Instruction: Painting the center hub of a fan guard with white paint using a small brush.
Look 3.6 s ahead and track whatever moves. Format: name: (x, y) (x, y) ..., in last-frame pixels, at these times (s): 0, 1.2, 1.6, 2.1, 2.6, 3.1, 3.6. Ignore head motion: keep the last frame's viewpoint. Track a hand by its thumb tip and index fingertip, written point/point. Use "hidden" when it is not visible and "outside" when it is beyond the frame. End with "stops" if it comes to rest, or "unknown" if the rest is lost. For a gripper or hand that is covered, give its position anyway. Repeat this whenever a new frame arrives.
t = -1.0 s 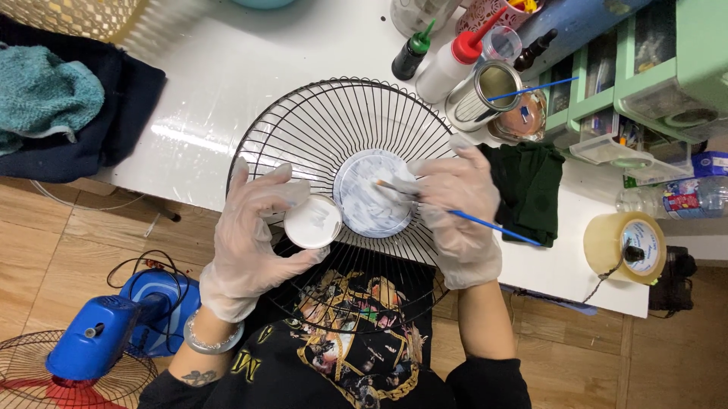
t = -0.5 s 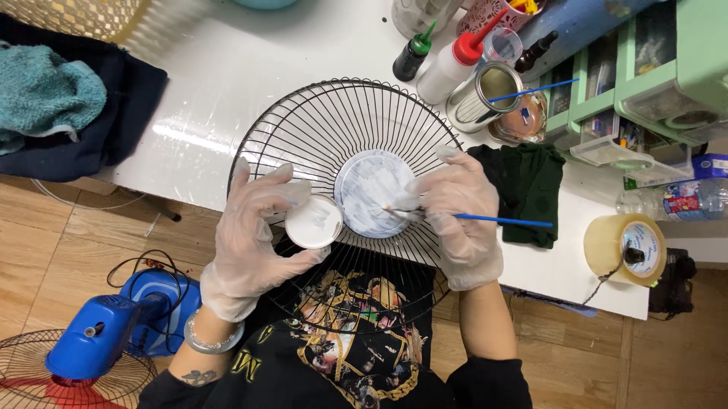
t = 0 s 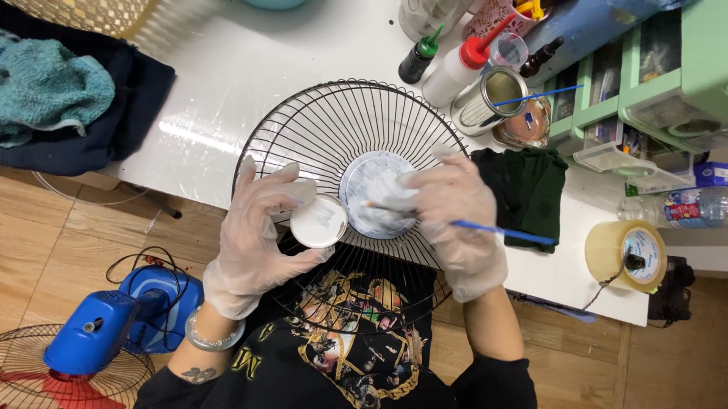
small blue-handled paintbrush: (461, 224) (445, 223) (455, 227) (449, 227) (452, 223) (391, 218) (468, 196)
small round white paint lid: (318, 222) (319, 220) (319, 221) (322, 220) (308, 227) (261, 249) (323, 215)
left hand: (331, 246)/(299, 199) (335, 245)/(303, 197) (333, 245)/(302, 197) (337, 243)/(304, 199) (323, 255)/(292, 203) (279, 268)/(234, 231) (335, 240)/(305, 191)
right hand: (421, 221)/(400, 214) (417, 211)/(407, 223) (424, 215)/(417, 232) (421, 215)/(397, 209) (416, 226)/(401, 202) (368, 222)/(340, 212) (423, 200)/(419, 196)

